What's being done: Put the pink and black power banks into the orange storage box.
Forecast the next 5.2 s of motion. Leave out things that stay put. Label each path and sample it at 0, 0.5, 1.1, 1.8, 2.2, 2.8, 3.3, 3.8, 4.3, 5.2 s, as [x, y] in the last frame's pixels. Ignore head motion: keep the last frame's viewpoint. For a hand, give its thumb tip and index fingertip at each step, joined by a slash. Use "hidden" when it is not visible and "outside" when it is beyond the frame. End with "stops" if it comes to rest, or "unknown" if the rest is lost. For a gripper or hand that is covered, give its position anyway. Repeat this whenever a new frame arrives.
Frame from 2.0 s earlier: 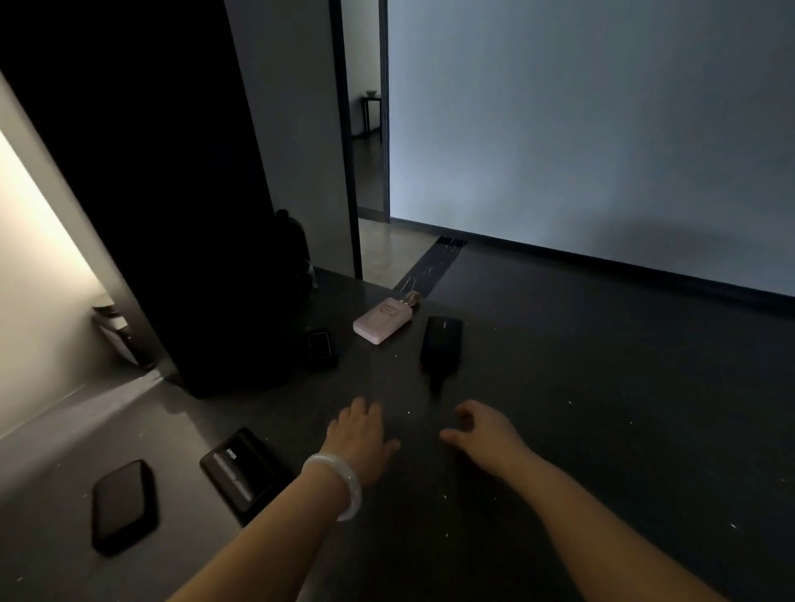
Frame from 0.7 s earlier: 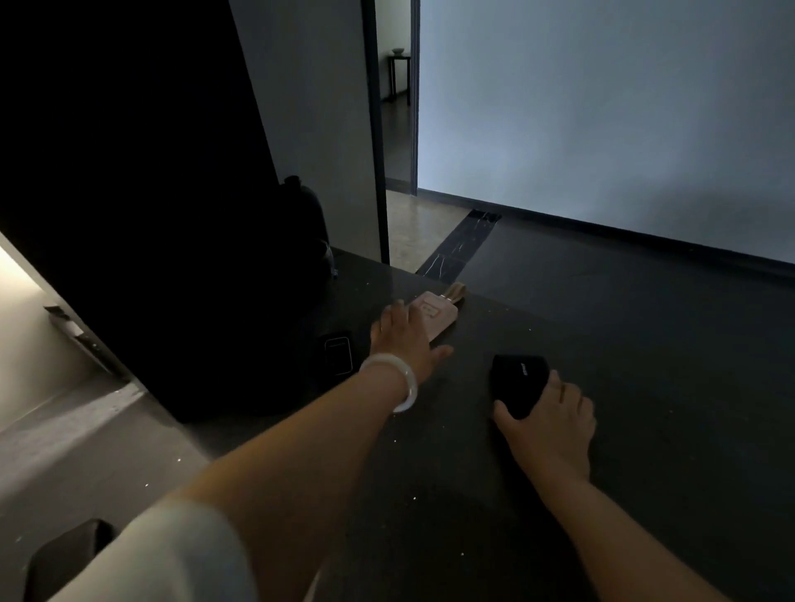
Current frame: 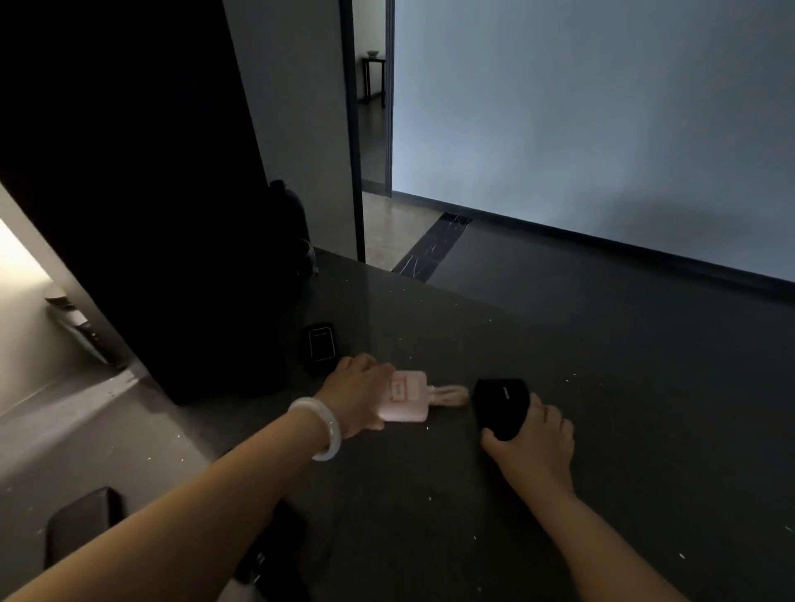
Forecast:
pink power bank: [395, 396] [424, 538] [442, 541] outside outside hidden hidden hidden hidden hidden
black power bank with strap: [502, 413] [555, 558] [533, 562] outside hidden hidden hidden hidden hidden hidden
left hand: [381, 423]/[391, 365] [389, 540]/[427, 457] [461, 553]/[397, 482] outside/[553, 599] outside unknown
right hand: [481, 428]/[535, 390] [520, 566]/[592, 505] [492, 565]/[559, 533] outside outside unknown

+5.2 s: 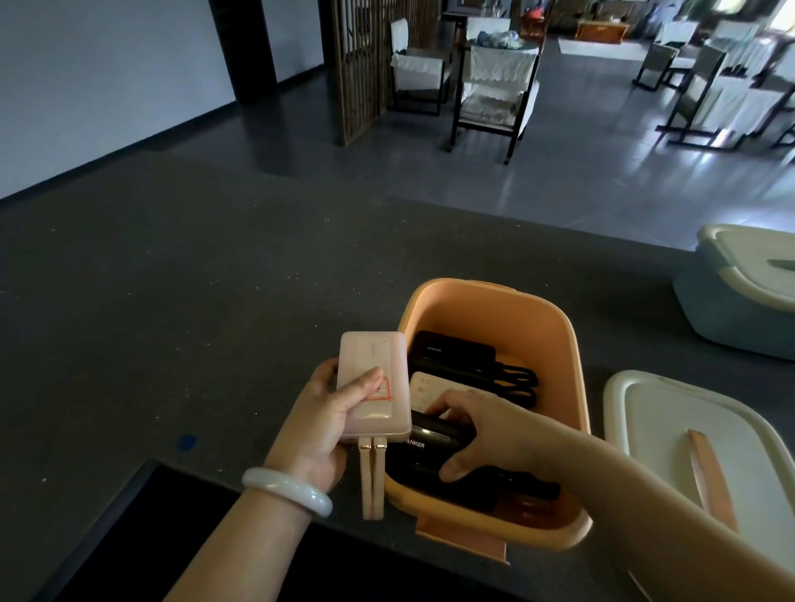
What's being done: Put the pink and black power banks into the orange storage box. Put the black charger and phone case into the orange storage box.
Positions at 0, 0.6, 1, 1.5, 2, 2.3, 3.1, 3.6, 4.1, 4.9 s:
pink power bank: [374, 385] [375, 386] [393, 364] [481, 372] [456, 396] stops
left hand: [382, 375]/[367, 356] [384, 376]/[368, 357] [405, 355]/[383, 339] [404, 362]/[411, 354] [392, 363]/[401, 343] [390, 363]/[394, 342] [353, 368]/[348, 347] outside outside unknown
right hand: [441, 472]/[421, 415] [437, 473]/[422, 411] [420, 357]/[406, 365] [484, 356]/[474, 352] [450, 378]/[429, 363] [451, 381]/[431, 360] [402, 331]/[391, 309] [103, 482]/[92, 441] outside unknown

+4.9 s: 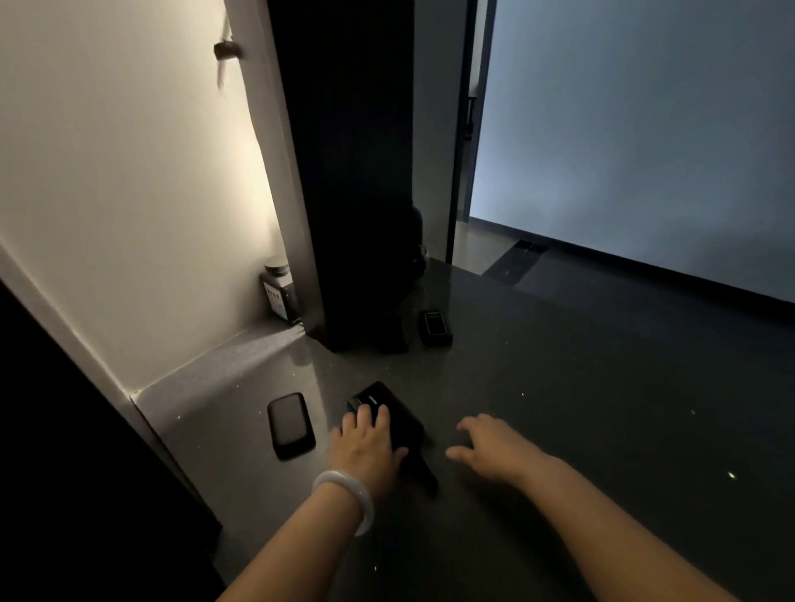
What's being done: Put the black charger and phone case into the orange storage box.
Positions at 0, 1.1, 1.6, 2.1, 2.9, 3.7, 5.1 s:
black power bank with strap: [388, 416] [383, 428] [412, 470] outside hidden hidden hidden
flat black rounded case: [291, 425] [288, 422] [340, 428] [492, 598] hidden hidden hidden
left hand: [405, 443]/[383, 397] [313, 424]/[264, 400] [354, 455]/[327, 422] outside/[488, 586] unknown
right hand: [446, 451]/[455, 422] [363, 429]/[390, 398] [385, 466]/[433, 450] outside unknown

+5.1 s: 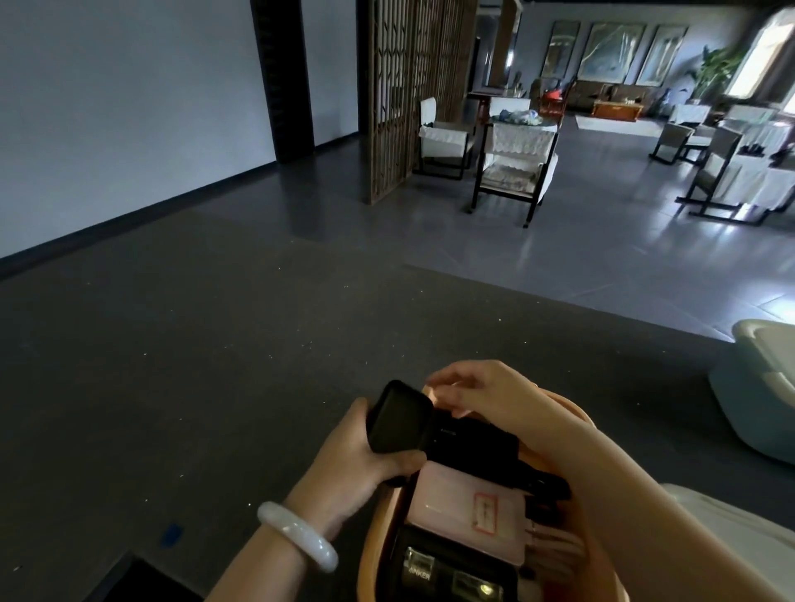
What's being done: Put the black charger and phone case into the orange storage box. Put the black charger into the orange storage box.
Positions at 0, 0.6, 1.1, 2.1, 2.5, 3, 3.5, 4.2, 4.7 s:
flat black rounded case: [400, 425] [487, 384] [455, 409] [453, 413] [453, 413] [459, 411] stops
left hand: [427, 457]/[402, 414] [421, 434]/[422, 413] [419, 426]/[424, 405] [418, 429]/[421, 408] [419, 428]/[421, 408] [410, 439]/[411, 428] [214, 519]/[191, 501] outside unknown
right hand: [434, 392]/[425, 382] [503, 375]/[496, 360] [465, 405]/[457, 390] [470, 411]/[464, 395] [474, 412]/[467, 394] [470, 396]/[465, 385] [262, 462]/[254, 432] outside unknown

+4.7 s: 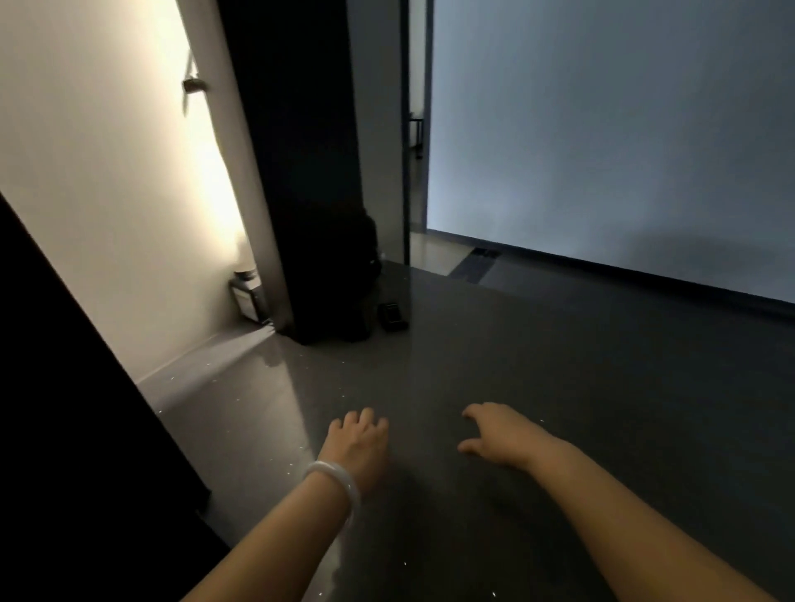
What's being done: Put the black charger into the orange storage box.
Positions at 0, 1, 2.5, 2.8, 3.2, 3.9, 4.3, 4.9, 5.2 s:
small black device with silver outline: [393, 317] [388, 307] [642, 520] outside hidden hidden hidden hidden hidden
small black device with silver outline: [355, 324] [348, 309] [545, 482] outside hidden hidden hidden hidden hidden
left hand: [385, 450]/[382, 426] [375, 325]/[345, 305] [564, 542]/[538, 477] outside unknown
right hand: [457, 446]/[461, 411] [378, 315]/[412, 300] [605, 546]/[651, 525] outside unknown

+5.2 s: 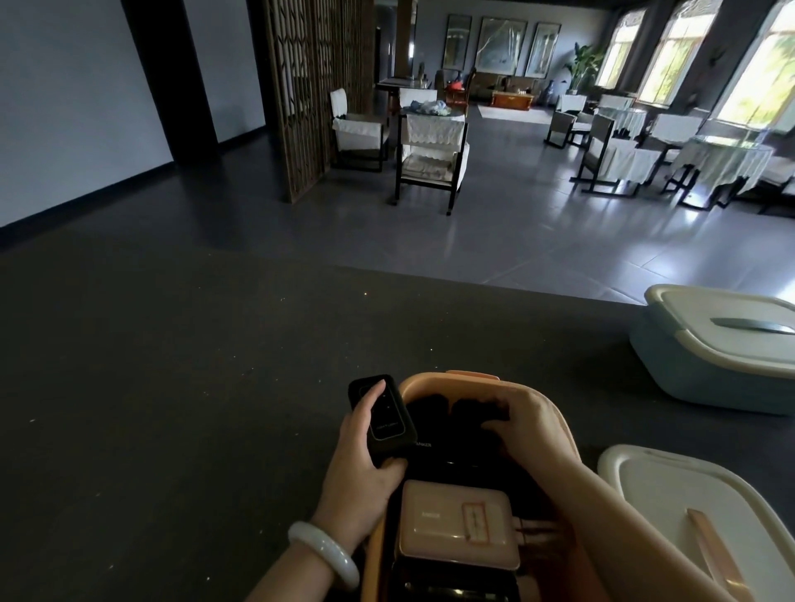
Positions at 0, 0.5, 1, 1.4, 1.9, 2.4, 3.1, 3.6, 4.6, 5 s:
small black device with silver outline: [383, 413] [383, 415] [387, 416] [395, 416] [526, 403] [514, 416] [517, 428] stops
left hand: [408, 457]/[385, 381] [406, 457]/[384, 382] [415, 455]/[397, 384] [411, 466]/[404, 384] [406, 447]/[391, 394] [405, 443]/[390, 392] [406, 445]/[390, 391] [406, 445]/[390, 391] [405, 447]/[389, 392] [405, 439]/[388, 393]
right hand: [485, 424]/[477, 401] [489, 415]/[491, 400] [470, 400]/[470, 393] [407, 399]/[404, 386] [541, 401]/[537, 374] [526, 414]/[521, 417] [526, 420]/[532, 403] [521, 438]/[522, 416] [521, 419]/[516, 401] [493, 551]/[482, 467]

